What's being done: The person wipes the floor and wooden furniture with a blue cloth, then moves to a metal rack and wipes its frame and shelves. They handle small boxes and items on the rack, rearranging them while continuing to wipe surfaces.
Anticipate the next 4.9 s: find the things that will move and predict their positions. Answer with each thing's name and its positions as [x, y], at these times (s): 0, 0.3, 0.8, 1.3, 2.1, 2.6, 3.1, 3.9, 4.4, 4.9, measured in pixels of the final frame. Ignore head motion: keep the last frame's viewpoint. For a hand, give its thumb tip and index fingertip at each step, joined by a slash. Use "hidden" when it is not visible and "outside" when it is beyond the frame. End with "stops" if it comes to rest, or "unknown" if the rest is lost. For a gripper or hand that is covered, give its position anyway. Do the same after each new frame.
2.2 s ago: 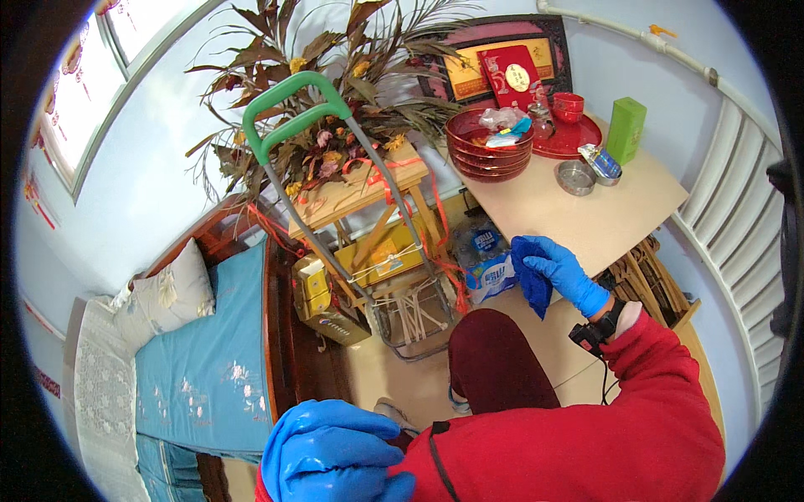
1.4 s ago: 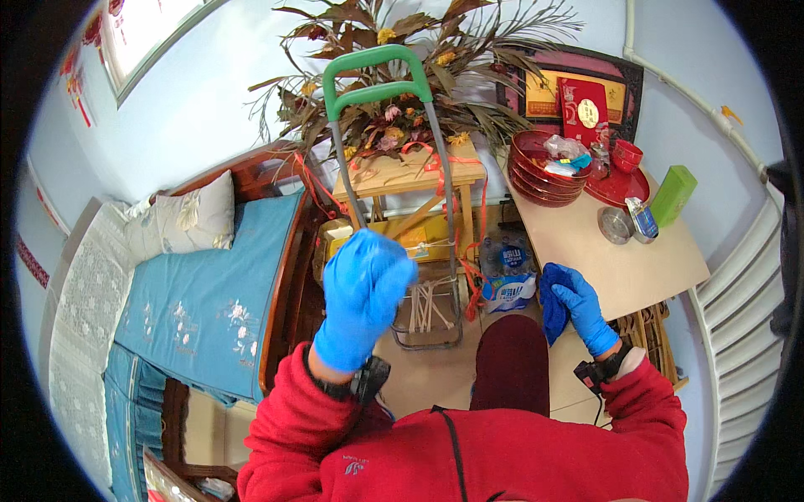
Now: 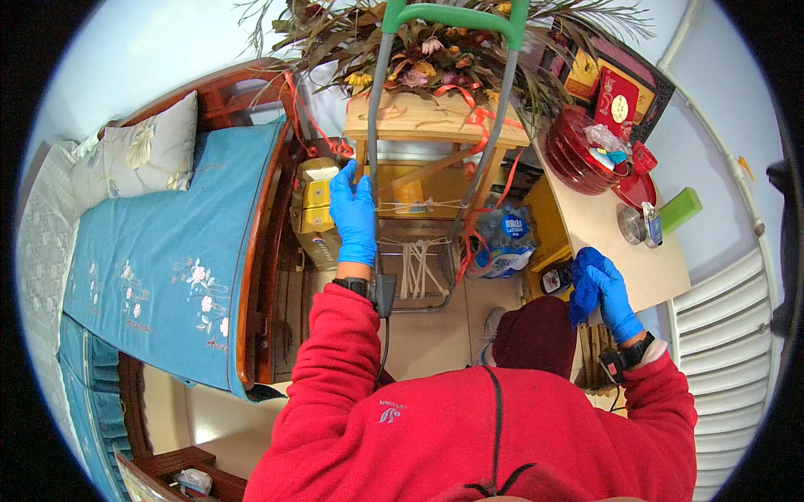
blue cloth: [583, 286] [504, 246] [363, 187] [343, 192] [337, 194] [339, 194] [340, 196] [424, 126] [385, 111] [356, 94]
left hand: [365, 178]/[352, 165] [361, 178]/[360, 169] [359, 181]/[349, 161] [333, 183]/[331, 170] [328, 181]/[331, 171] [325, 185]/[326, 172] [328, 183]/[329, 171] [376, 183]/[382, 169] [410, 188]/[375, 155] [418, 189]/[385, 154]
right hand: [590, 268]/[585, 252] [511, 231]/[503, 209] [418, 139]/[409, 121] [413, 104]/[409, 92] [439, 135]/[438, 124] [448, 252]/[446, 246] [436, 264]/[433, 245] [436, 141]/[431, 118] [409, 126]/[389, 108] [360, 102]/[347, 99]

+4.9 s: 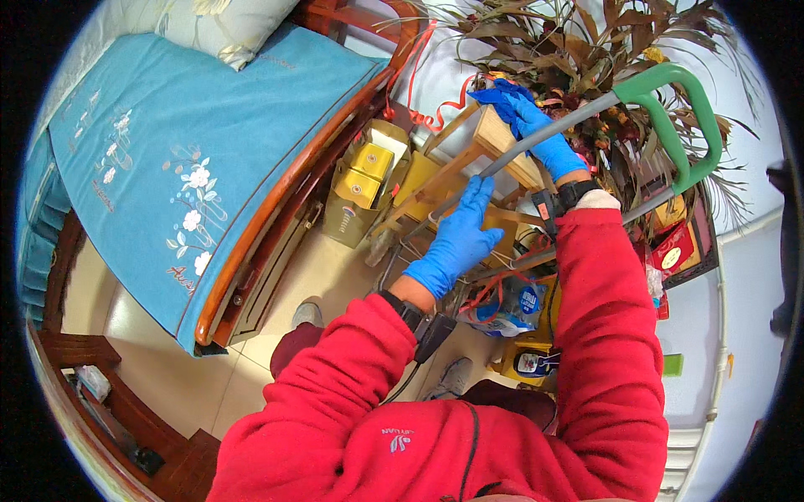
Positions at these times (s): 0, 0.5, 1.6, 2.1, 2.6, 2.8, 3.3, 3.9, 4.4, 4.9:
blue cloth: [499, 100] [501, 129] [503, 134] [505, 133] [546, 163] [547, 148] [540, 159] [539, 273] [511, 255] [613, 251]
left hand: [496, 234]/[486, 178] [494, 237]/[484, 181] [491, 239]/[489, 186] [486, 237]/[485, 185] [483, 239]/[480, 190] [483, 241]/[482, 193] [485, 243]/[484, 198] [514, 248]/[517, 227] [507, 266]/[514, 242] [503, 271]/[509, 249]
right hand: [499, 111]/[485, 98] [521, 159]/[512, 132] [525, 147]/[502, 128] [528, 152]/[504, 133] [564, 190]/[554, 168] [559, 165]/[551, 148] [548, 178]/[538, 157] [544, 273]/[539, 251] [493, 284]/[530, 240] [613, 269]/[627, 243]

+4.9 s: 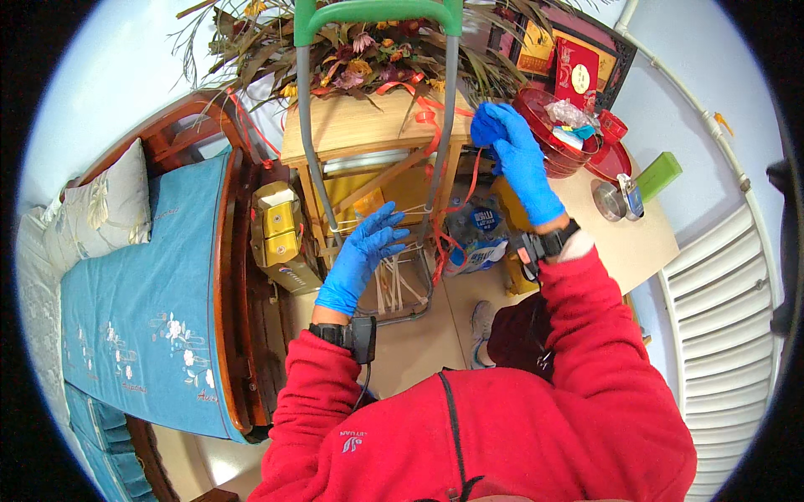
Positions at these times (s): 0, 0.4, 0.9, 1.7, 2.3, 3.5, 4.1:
blue cloth: [485, 127] [464, 123] [455, 106] [462, 122] [428, 94] [423, 110] [452, 89]
right hand: [501, 141]/[490, 109] [469, 130]/[452, 116] [445, 94]/[442, 103] [469, 132]/[451, 108] [426, 96]/[409, 85] [421, 101]/[404, 101] [448, 86]/[449, 94]

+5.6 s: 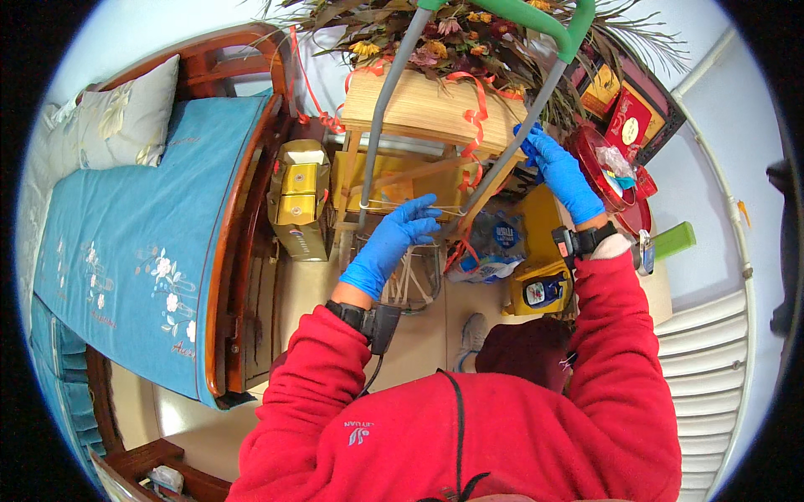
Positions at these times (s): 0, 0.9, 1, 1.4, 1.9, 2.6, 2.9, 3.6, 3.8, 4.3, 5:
blue cloth: [529, 141] [402, 122] [401, 117] [429, 127] [439, 222] [308, 184] [333, 84] [385, 70] [376, 62] [384, 76] [375, 69]
left hand: [430, 221]/[434, 199] [422, 212]/[422, 192] [422, 212]/[422, 192] [420, 210]/[421, 192] [421, 198]/[409, 166] [297, 156]/[291, 142] [331, 97]/[330, 69] [382, 73]/[391, 72] [373, 78]/[383, 69] [379, 98]/[402, 88] [366, 88]/[385, 73]
right hand: [536, 138]/[522, 128] [400, 129]/[388, 108] [400, 132]/[387, 112] [462, 139]/[444, 114] [462, 206]/[454, 173] [423, 127]/[424, 105] stops

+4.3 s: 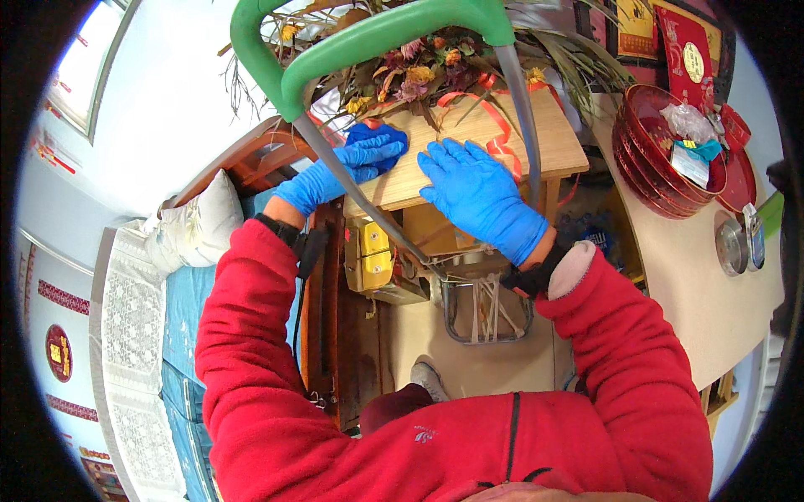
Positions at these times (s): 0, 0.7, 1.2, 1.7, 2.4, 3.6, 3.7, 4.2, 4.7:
blue cloth: [376, 141] [375, 128] [322, 250] [448, 290] [455, 277] [441, 173] [469, 240] [491, 323] [514, 310]
left hand: [382, 165]/[401, 143] [376, 152]/[388, 127] [288, 251]/[300, 224] [408, 281]/[430, 250] [421, 272]/[451, 249] [429, 266]/[434, 236] [427, 268]/[431, 233] [479, 289]/[496, 279] [507, 324]/[515, 312]
right hand: [430, 190]/[428, 157] [431, 188]/[429, 157] [433, 184]/[428, 153] [468, 271]/[467, 244] [455, 294]/[452, 245] [462, 156]/[441, 128] [490, 222]/[479, 197] [487, 335]/[489, 292] [511, 309]/[510, 289]

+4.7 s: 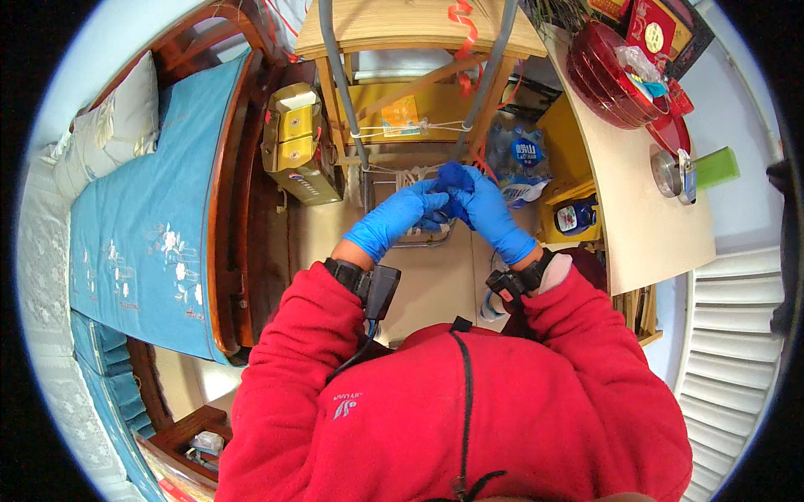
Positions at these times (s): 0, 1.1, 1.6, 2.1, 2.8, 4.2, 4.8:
blue cloth: [452, 188] [433, 199] [429, 184] [398, 113] [355, 89] [359, 93] [403, 80]
left hand: [448, 197]/[452, 191] [331, 127]/[341, 117] [275, 141]/[275, 129] [262, 157]/[266, 146] [265, 180]/[268, 171] [272, 179]/[277, 169] [286, 170]/[291, 160]
right hand: [449, 189]/[446, 169] [433, 189]/[421, 179] [429, 178]/[422, 164] [390, 121]/[393, 105] [353, 102]/[346, 88] [364, 91]/[364, 80] [417, 89]/[416, 83]

